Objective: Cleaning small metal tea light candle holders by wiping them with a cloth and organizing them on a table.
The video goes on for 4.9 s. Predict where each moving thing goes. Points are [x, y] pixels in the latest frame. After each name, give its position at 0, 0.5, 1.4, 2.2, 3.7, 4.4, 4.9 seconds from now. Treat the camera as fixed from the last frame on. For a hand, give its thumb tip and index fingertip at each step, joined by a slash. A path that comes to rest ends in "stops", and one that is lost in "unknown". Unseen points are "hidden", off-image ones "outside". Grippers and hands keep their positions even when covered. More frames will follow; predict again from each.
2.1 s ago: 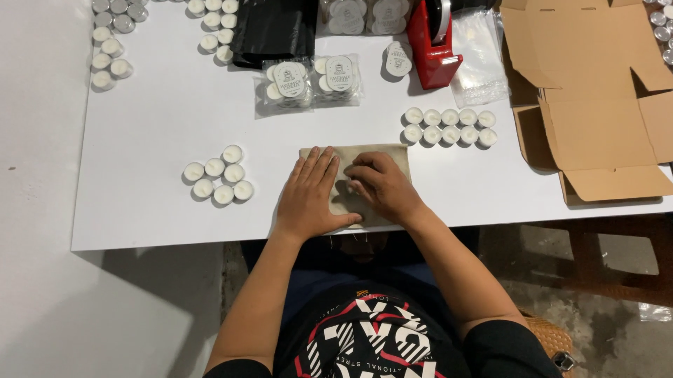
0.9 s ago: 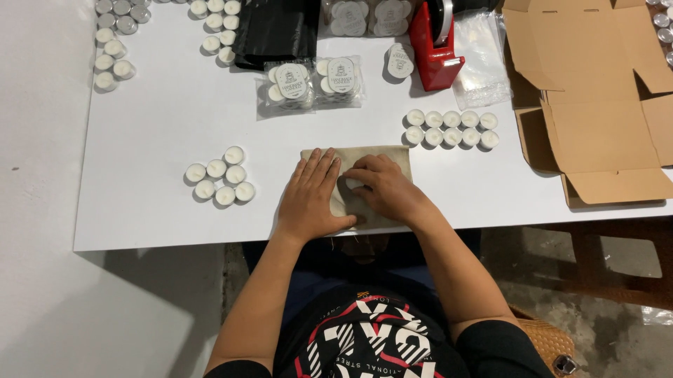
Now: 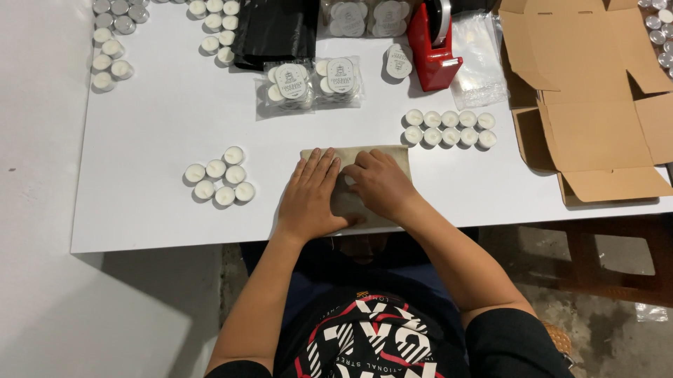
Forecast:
left hand: [340, 220]/[339, 159] [361, 221]/[338, 158] stops
right hand: [351, 186]/[353, 174] [350, 182]/[346, 163] [343, 190]/[345, 172] [344, 186]/[344, 160] [350, 172]/[348, 163] [344, 184]/[345, 161] [346, 179]/[347, 163]

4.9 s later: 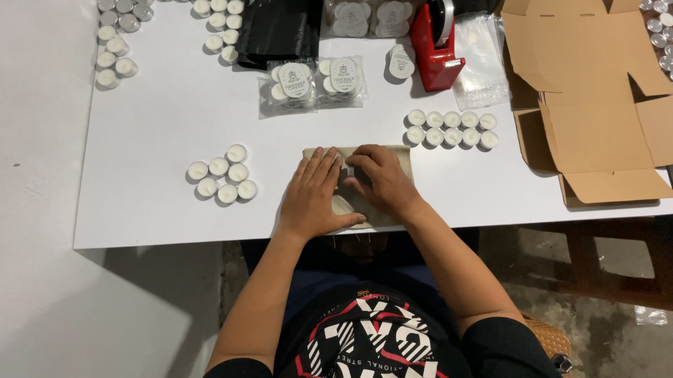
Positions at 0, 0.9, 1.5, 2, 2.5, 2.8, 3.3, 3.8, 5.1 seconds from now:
white tea light in metal cup: [350, 172] [351, 188] [492, 160] stops
white tea light in metal cup: [247, 189] [247, 189] [247, 189] [247, 189] [247, 189] [247, 189] [250, 189] [344, 183] [360, 168]
left hand: [366, 221]/[340, 158] [357, 222]/[339, 160] [366, 222]/[340, 161] [257, 197]/[248, 184] [258, 200]/[245, 193] [258, 197]/[250, 195] [255, 197]/[253, 175] [348, 193]/[351, 165] [361, 218]/[329, 156]
right hand: [348, 179]/[349, 163] [347, 200]/[346, 180] [477, 161]/[501, 155] [476, 167]/[510, 148] [475, 165]/[507, 146] [475, 160]/[506, 145] [475, 161]/[506, 146] [473, 161]/[509, 144] [359, 179]/[357, 161]

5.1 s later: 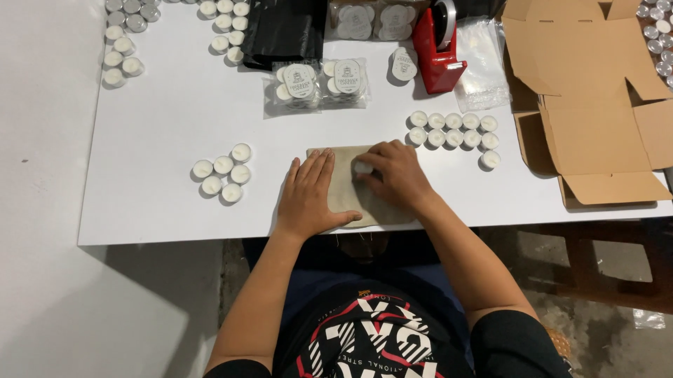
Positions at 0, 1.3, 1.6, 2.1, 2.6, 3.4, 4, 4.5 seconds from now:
white tea light in metal cup: [363, 167] [362, 168] [360, 182] [355, 185] [359, 184] [355, 189] [365, 164] [346, 195]
right hand: [362, 178]/[360, 160] [365, 181]/[360, 160] [356, 193]/[358, 174] [351, 199]/[350, 176] [352, 193]/[352, 176] [350, 199]/[350, 181] [363, 172]/[365, 156] [341, 204]/[344, 187]

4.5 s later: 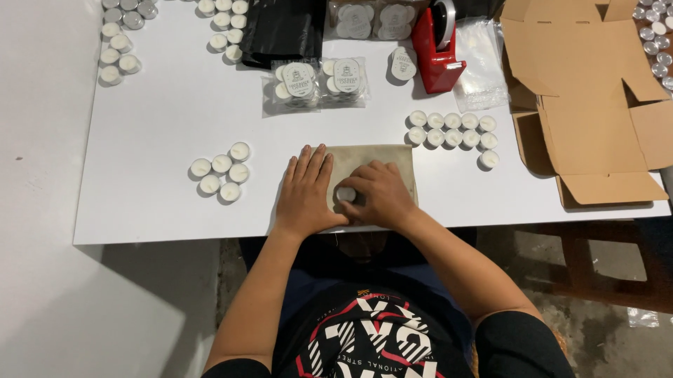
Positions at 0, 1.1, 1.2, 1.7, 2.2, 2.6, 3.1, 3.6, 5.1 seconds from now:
white tea light in metal cup: [346, 194] [357, 193] [364, 183] [396, 156] [376, 185] [374, 190] [382, 199] [405, 171] [380, 158]
right hand: [340, 203]/[343, 186] [354, 201]/[352, 185] [363, 193]/[363, 175] [390, 163]/[397, 149] [372, 194]/[375, 177] [369, 197]/[372, 181] [377, 206]/[381, 190] [399, 177]/[406, 165] [378, 165]/[379, 150]

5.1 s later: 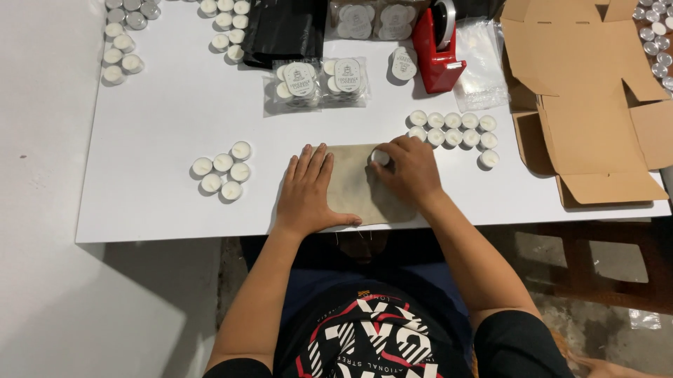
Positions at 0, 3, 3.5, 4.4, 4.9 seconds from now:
white tea light in metal cup: [380, 158] [365, 169] [361, 166] [362, 163] [352, 181]
right hand: [377, 165]/[378, 150] [358, 172]/[365, 157] [355, 171]/[362, 156] [357, 171]/[360, 155] [351, 187]/[351, 171]

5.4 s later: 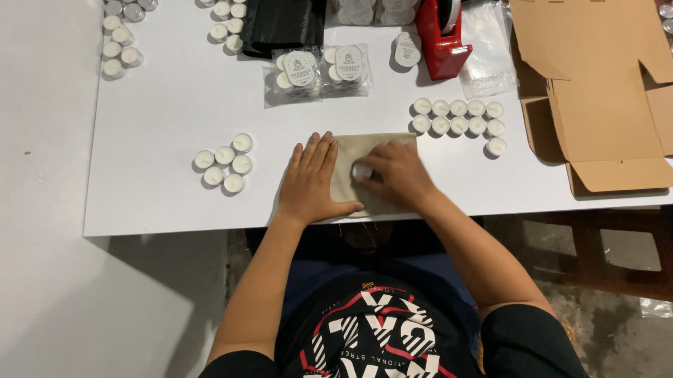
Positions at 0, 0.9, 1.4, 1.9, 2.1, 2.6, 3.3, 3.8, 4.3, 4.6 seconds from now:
white tea light in metal cup: [362, 171] [370, 160] [361, 177] [379, 145] [357, 178] [378, 143] [385, 147] [371, 192] [384, 195] [380, 198]
right hand: [362, 175]/[361, 158] [364, 172]/[365, 156] [359, 180]/[360, 162] [369, 160]/[372, 143] [356, 181]/[356, 162] [373, 156]/[374, 138] [379, 161]/[379, 145] [370, 197]/[371, 181] [382, 198]/[384, 181] [380, 200]/[382, 186]

